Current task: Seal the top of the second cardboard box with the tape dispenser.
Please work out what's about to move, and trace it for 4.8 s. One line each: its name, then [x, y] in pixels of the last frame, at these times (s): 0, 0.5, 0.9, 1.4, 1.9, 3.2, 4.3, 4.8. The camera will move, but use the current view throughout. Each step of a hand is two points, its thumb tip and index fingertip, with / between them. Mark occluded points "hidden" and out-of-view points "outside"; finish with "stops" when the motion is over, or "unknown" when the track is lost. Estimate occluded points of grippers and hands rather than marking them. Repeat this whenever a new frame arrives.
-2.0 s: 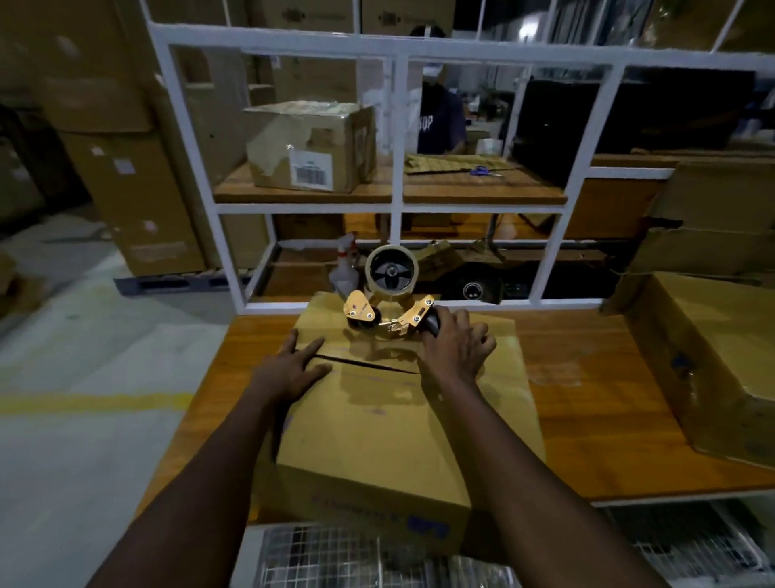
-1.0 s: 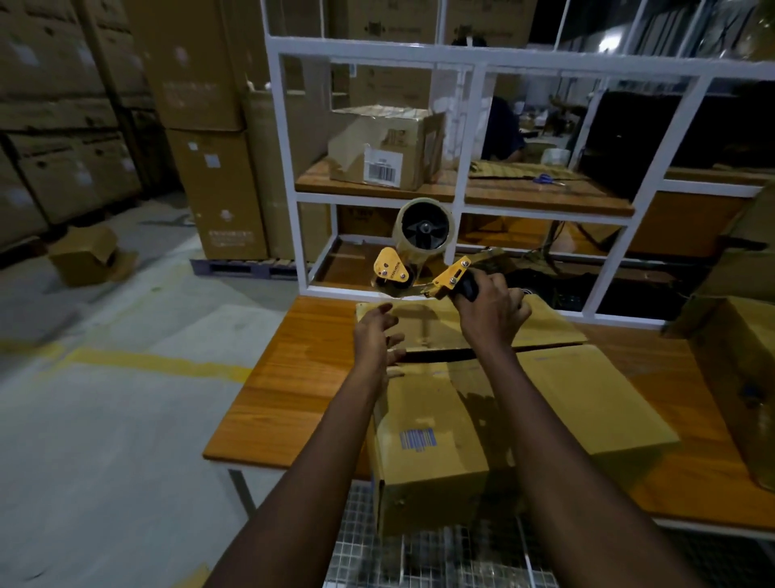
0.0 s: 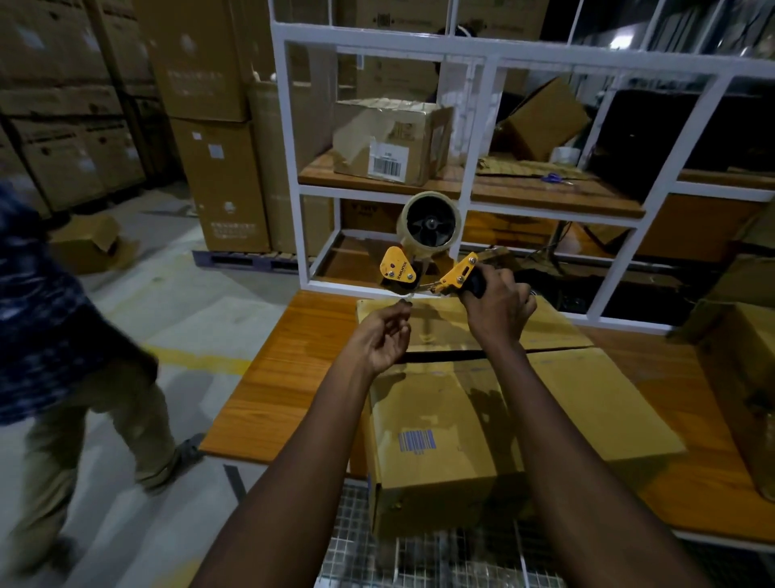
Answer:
yellow tape dispenser with clear tape: [429, 246] [442, 292] [421, 307] [433, 331] [433, 333] [432, 337] [524, 333] [549, 334]
brown cardboard box with blue logo: [503, 398] [503, 398] [503, 398] [503, 398] [503, 398] [501, 396] [494, 399] [480, 398]
left hand: [406, 308]/[410, 312] [359, 339]/[365, 351] [342, 342]/[343, 361] [349, 362]/[351, 382] [362, 384]/[345, 393] [393, 383]/[375, 348] [427, 375]/[403, 345] [507, 378]/[484, 347]
right hand: [464, 287]/[475, 270] [483, 331]/[488, 304] [463, 340]/[463, 312] [474, 361]/[471, 327] [473, 360]/[471, 327] [472, 359]/[472, 332] [571, 353]/[570, 326] [602, 361]/[593, 335]

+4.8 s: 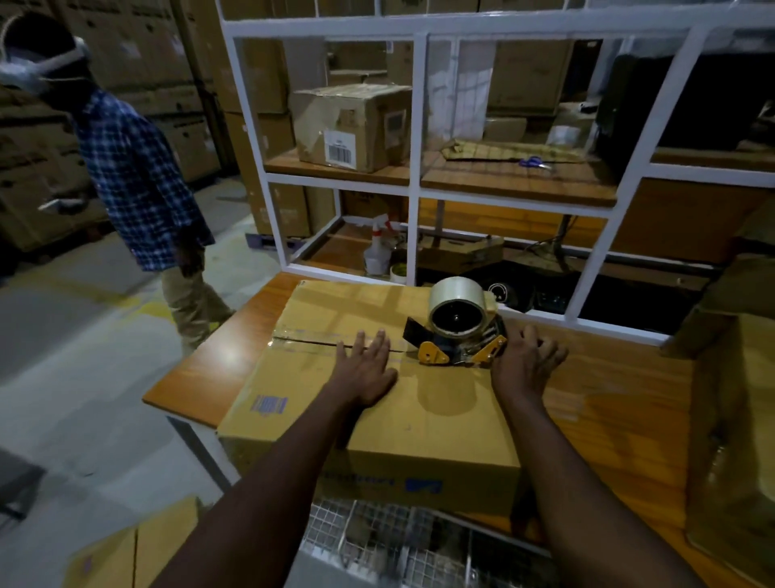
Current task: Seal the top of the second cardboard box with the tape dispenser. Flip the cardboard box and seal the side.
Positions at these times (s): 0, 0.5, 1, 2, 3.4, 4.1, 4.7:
yellow tape dispenser with clear tape: [457, 329] [513, 333] [459, 334] [504, 351] [454, 370] [490, 351] [388, 303]
brown cardboard box with blue logo: [381, 386] [385, 386] [331, 382] [332, 381] [294, 374] [289, 374] [285, 376]
left hand: [395, 367]/[386, 335] [393, 368]/[384, 338] [372, 365]/[363, 335] [462, 400]/[432, 345] [416, 390]/[397, 341] [428, 386]/[414, 354] [294, 346]/[299, 320]
right hand: [508, 362]/[504, 333] [552, 372]/[558, 341] [498, 377]/[502, 343] [526, 394]/[543, 365] [490, 389]/[489, 399] [532, 362]/[538, 382] [433, 328]/[433, 317]

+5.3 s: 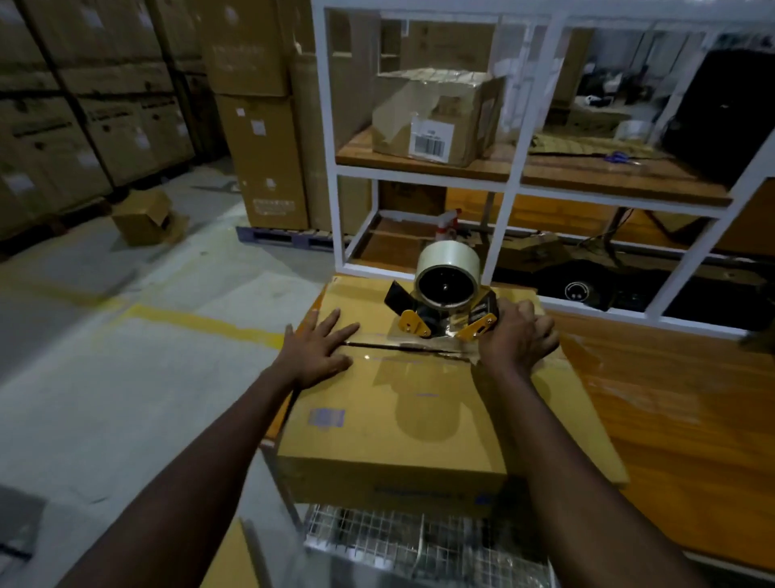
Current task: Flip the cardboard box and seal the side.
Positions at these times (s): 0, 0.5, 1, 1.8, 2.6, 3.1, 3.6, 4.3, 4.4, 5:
yellow tape dispenser with clear tape: [446, 298] [451, 304] [458, 310] [500, 292] [533, 296] [522, 298] [514, 353] [519, 389] [519, 388] [526, 391]
brown cardboard box with blue logo: [442, 390] [492, 398] [500, 394] [551, 402] [569, 387] [569, 387] [569, 387] [569, 387] [569, 387] [571, 379]
left hand: [357, 357]/[356, 321] [363, 375]/[374, 332] [414, 413]/[396, 359] [475, 435]/[470, 393] [475, 355]/[511, 379] [477, 363]/[494, 374] [418, 399]/[428, 416] [441, 431]/[432, 444] [429, 437]/[428, 412] [476, 447]/[454, 389]
right hand: [499, 329]/[495, 314] [500, 339]/[496, 328] [515, 336]/[508, 333] [559, 328]/[555, 322] [599, 331]/[593, 322] [579, 332]/[574, 322] [563, 380]/[562, 376] [582, 411]/[579, 403] [582, 414]/[580, 404] [581, 418]/[580, 404]

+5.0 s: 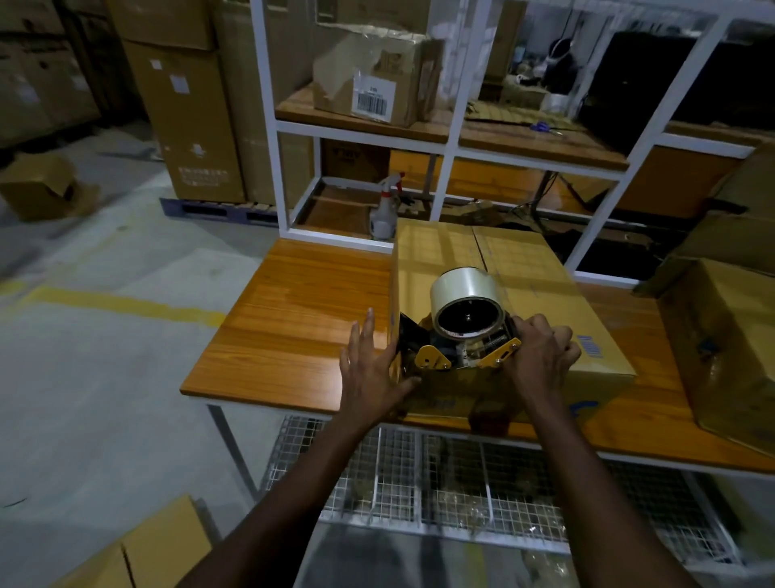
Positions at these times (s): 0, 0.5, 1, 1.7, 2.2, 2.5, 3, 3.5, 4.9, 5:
yellow tape dispenser with clear tape: [465, 327] [475, 331] [535, 335] [584, 342] [611, 343] [576, 349] [581, 351] [614, 363] [626, 406] [628, 425]
brown cardboard box with blue logo: [503, 318] [501, 316] [511, 319] [510, 323] [508, 322] [489, 323] [486, 323] [494, 325] stops
left hand: [423, 376]/[403, 331] [412, 374]/[403, 345] [482, 385]/[450, 338] [478, 378]/[429, 331] [526, 395]/[491, 340] [483, 380]/[447, 331] [524, 397]/[493, 340] [581, 408]/[544, 349] [591, 418]/[546, 354] [587, 418]/[546, 353]
right hand: [510, 345]/[510, 334] [522, 344]/[529, 338] [591, 348]/[591, 339] [638, 361]/[640, 360] [663, 363]/[661, 360] [633, 377]/[632, 363] [638, 378]/[636, 364] [668, 393]/[669, 377] [641, 462]/[649, 452] [656, 483]/[660, 470]

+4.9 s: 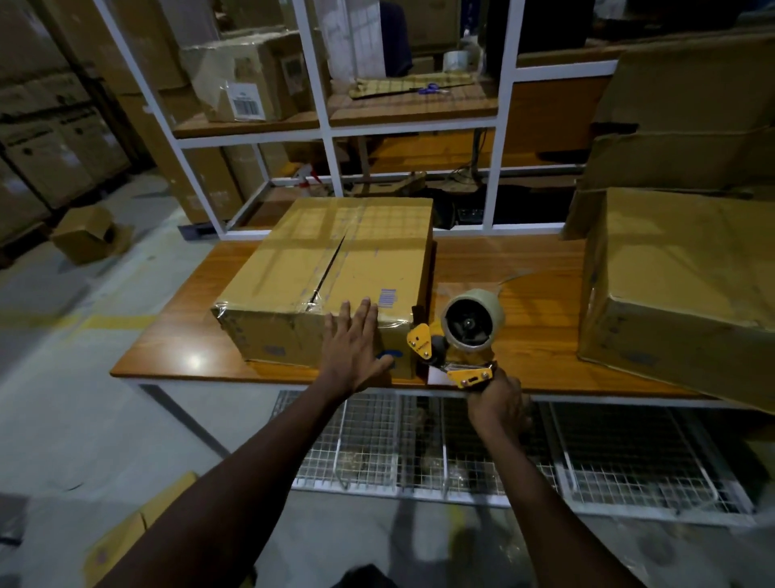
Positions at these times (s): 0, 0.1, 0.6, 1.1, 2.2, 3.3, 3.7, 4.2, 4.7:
yellow tape dispenser with clear tape: [463, 342] [467, 360] [459, 267] [324, 234] [302, 225] [335, 213] [360, 213] [411, 206] [463, 196]
brown cardboard box with blue logo: [337, 285] [334, 285] [323, 284] [310, 287] [304, 283] [303, 279] [313, 270] [320, 267] [329, 263]
left hand: [393, 353]/[372, 303] [392, 353]/[371, 302] [361, 338]/[350, 298] [206, 323]/[191, 311] [229, 310]/[217, 315] [278, 306]/[292, 275] [306, 305]/[316, 272] [333, 301]/[347, 275] [366, 298]/[378, 272]
right hand: [474, 392]/[484, 382] [489, 410]/[495, 398] [491, 315]/[496, 307] [360, 263]/[361, 262] [326, 250]/[329, 253] [351, 244]/[361, 244] [374, 247]/[382, 248] [424, 247]/[433, 246] [475, 237]/[486, 234]

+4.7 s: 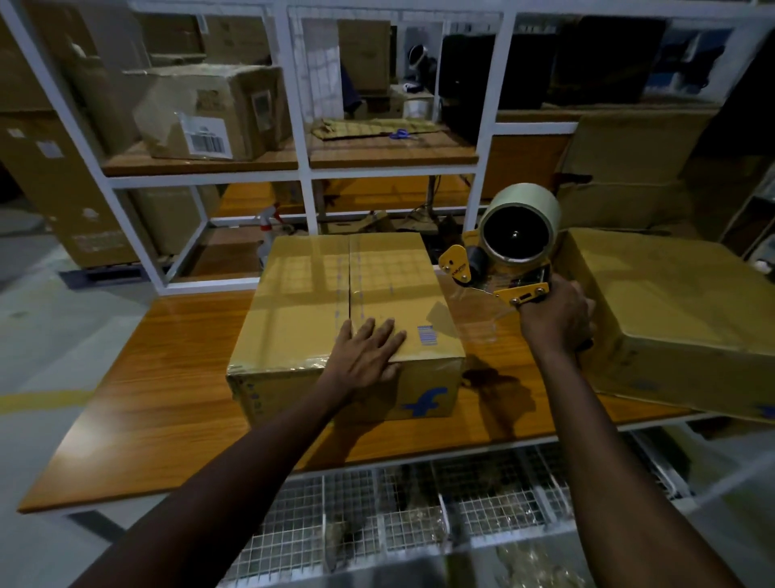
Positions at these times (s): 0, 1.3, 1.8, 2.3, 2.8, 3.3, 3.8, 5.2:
yellow tape dispenser with clear tape: [506, 249] [548, 235] [516, 228] [414, 228] [399, 240] [415, 241] [297, 266] [132, 284]
brown cardboard box with blue logo: [348, 324] [362, 321] [345, 338] [310, 349] [233, 371] [240, 370] [243, 354] [194, 364]
left hand: [402, 361]/[400, 328] [456, 359]/[467, 330] [451, 365]/[425, 322] [288, 437]/[296, 378] [302, 375]/[258, 348] [368, 390]/[330, 343] [216, 455]/[199, 396] [91, 380]/[96, 373]
right hand: [525, 290]/[533, 286] [566, 273]/[570, 277] [536, 269]/[541, 269] [443, 264]/[447, 271] [429, 275]/[434, 277] [443, 276]/[450, 278] [337, 291]/[342, 293] [175, 317]/[182, 314]

